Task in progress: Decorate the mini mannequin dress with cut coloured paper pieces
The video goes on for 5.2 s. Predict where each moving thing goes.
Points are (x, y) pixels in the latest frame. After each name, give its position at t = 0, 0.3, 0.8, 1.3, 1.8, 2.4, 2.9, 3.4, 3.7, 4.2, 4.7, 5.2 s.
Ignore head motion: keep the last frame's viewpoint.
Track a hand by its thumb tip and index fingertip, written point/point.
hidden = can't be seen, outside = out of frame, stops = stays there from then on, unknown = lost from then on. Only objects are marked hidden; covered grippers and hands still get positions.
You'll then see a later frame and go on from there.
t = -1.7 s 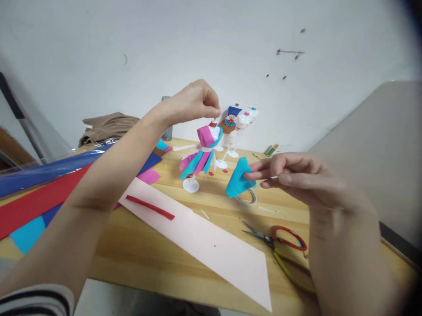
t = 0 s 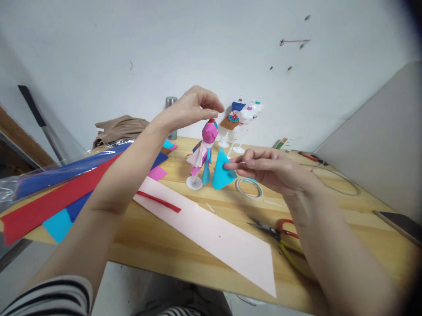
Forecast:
turquoise paper triangle: (222, 171) (209, 168) (199, 170) (200, 168) (199, 166) (199, 166) (199, 168) (199, 167) (199, 168) stops
left hand: (218, 116)/(225, 113) (215, 117)/(219, 114) (211, 117)/(219, 115) (214, 116)/(220, 114) (217, 114)/(223, 113) (192, 144)/(193, 141) (202, 159)/(192, 160) (202, 155)/(196, 157) stops
right hand: (242, 162)/(247, 164) (227, 160)/(233, 158) (222, 165)/(230, 161) (222, 164)/(230, 163) (222, 164)/(229, 162) (221, 164)/(232, 161) (221, 164)/(234, 161) (223, 165)/(233, 161) (223, 165)/(231, 162) (225, 162)/(234, 164) (223, 163)/(230, 166) (218, 165)/(233, 168)

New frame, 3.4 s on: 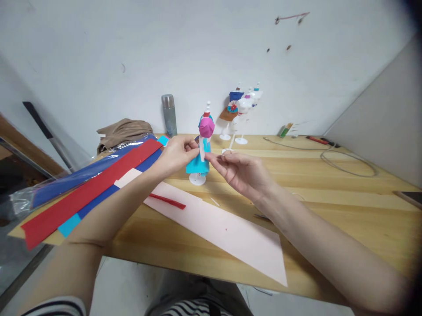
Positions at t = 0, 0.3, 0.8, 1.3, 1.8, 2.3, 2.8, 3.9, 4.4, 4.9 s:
left hand: (200, 151)/(194, 154) (200, 150)/(193, 153) (201, 147)/(195, 150) (199, 148)/(196, 151) (200, 148)/(195, 151) (200, 148)/(195, 150) (202, 149)/(196, 149) (200, 147)/(195, 139) (203, 147)/(198, 140) (202, 148)/(192, 144)
right hand: (221, 158)/(231, 154) (221, 159)/(229, 155) (222, 155)/(231, 157) (221, 157)/(228, 159) (217, 159)/(232, 161) (217, 162)/(228, 163) (217, 165)/(227, 165) (212, 170)/(221, 169) (220, 167)/(228, 168) (213, 145)/(219, 148)

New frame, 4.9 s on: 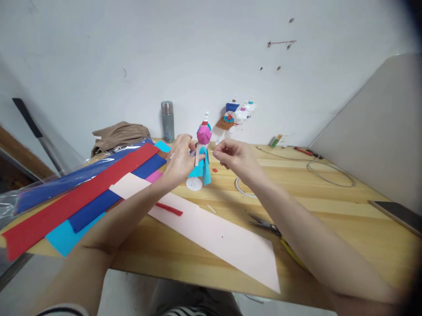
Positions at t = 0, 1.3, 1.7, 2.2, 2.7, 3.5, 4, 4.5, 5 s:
left hand: (201, 156)/(192, 152) (198, 156)/(191, 157) (198, 155)/(192, 156) (200, 154)/(192, 155) (201, 153)/(193, 152) (201, 151)/(204, 136) (204, 151)/(205, 134) (203, 151)/(206, 135) (203, 153)/(209, 137)
right hand: (212, 154)/(218, 157) (203, 151)/(208, 154) (205, 151)/(207, 154) (204, 150)/(209, 154) (209, 149)/(213, 152) (205, 171)/(209, 179) (205, 171)/(208, 180) (197, 159)/(204, 168) (196, 162)/(196, 169)

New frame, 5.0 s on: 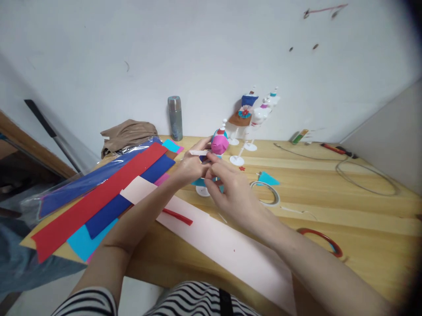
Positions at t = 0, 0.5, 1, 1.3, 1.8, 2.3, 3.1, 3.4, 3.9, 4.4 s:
left hand: (215, 163)/(222, 144) (217, 163)/(217, 138) (217, 161)/(219, 139) (215, 161)/(215, 138) (219, 161)/(219, 139) stops
right hand: (208, 178)/(209, 188) (195, 188)/(201, 193) (203, 180)/(206, 184) (195, 176)/(201, 182) (198, 175)/(207, 181) (198, 174)/(192, 177) (200, 179)/(199, 176) (206, 174)/(205, 175) (199, 177)/(207, 176) (216, 174)/(218, 178)

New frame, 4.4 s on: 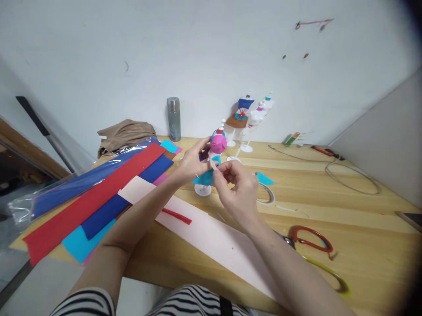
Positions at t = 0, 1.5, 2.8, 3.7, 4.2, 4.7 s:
turquoise paper triangle: (205, 176) (205, 175) (204, 175) (204, 174) (202, 174) (204, 164)
left hand: (219, 160)/(218, 141) (214, 161)/(215, 140) (213, 157)/(212, 133) (214, 156)/(210, 133) (213, 159)/(215, 138) (207, 168)/(212, 149)
right hand: (216, 172)/(218, 177) (222, 160)/(224, 165) (218, 160)/(220, 164) (214, 157)/(215, 151) stops

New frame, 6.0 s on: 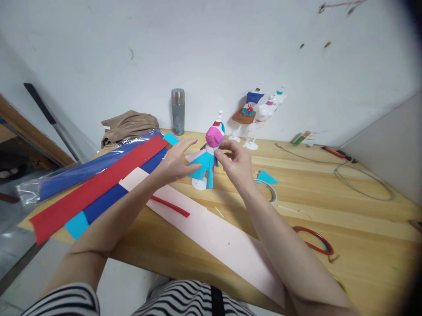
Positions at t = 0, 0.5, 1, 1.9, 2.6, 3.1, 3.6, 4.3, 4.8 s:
turquoise paper triangle: (202, 165) (203, 161) (203, 162) (198, 197) stops
mini mannequin in pink and turquoise paper dress: (211, 150) (212, 149) (212, 150) (211, 151) (212, 151) (212, 151) (210, 150) (216, 147) (219, 145)
left hand: (199, 165)/(198, 141) (203, 164)/(204, 146) (201, 163)/(206, 148) (195, 157)/(199, 151) (191, 155)/(194, 155) (198, 151)/(197, 153) (199, 156)/(197, 158) (205, 150)/(209, 136) (219, 144)/(212, 143)
right hand: (215, 150)/(215, 148) (222, 152)/(224, 147) (208, 183)/(214, 190) (201, 179)/(211, 187) (212, 177)/(222, 188) (233, 153)/(236, 153) (209, 135)/(221, 114) (227, 130)/(219, 121) (225, 168)/(224, 151)

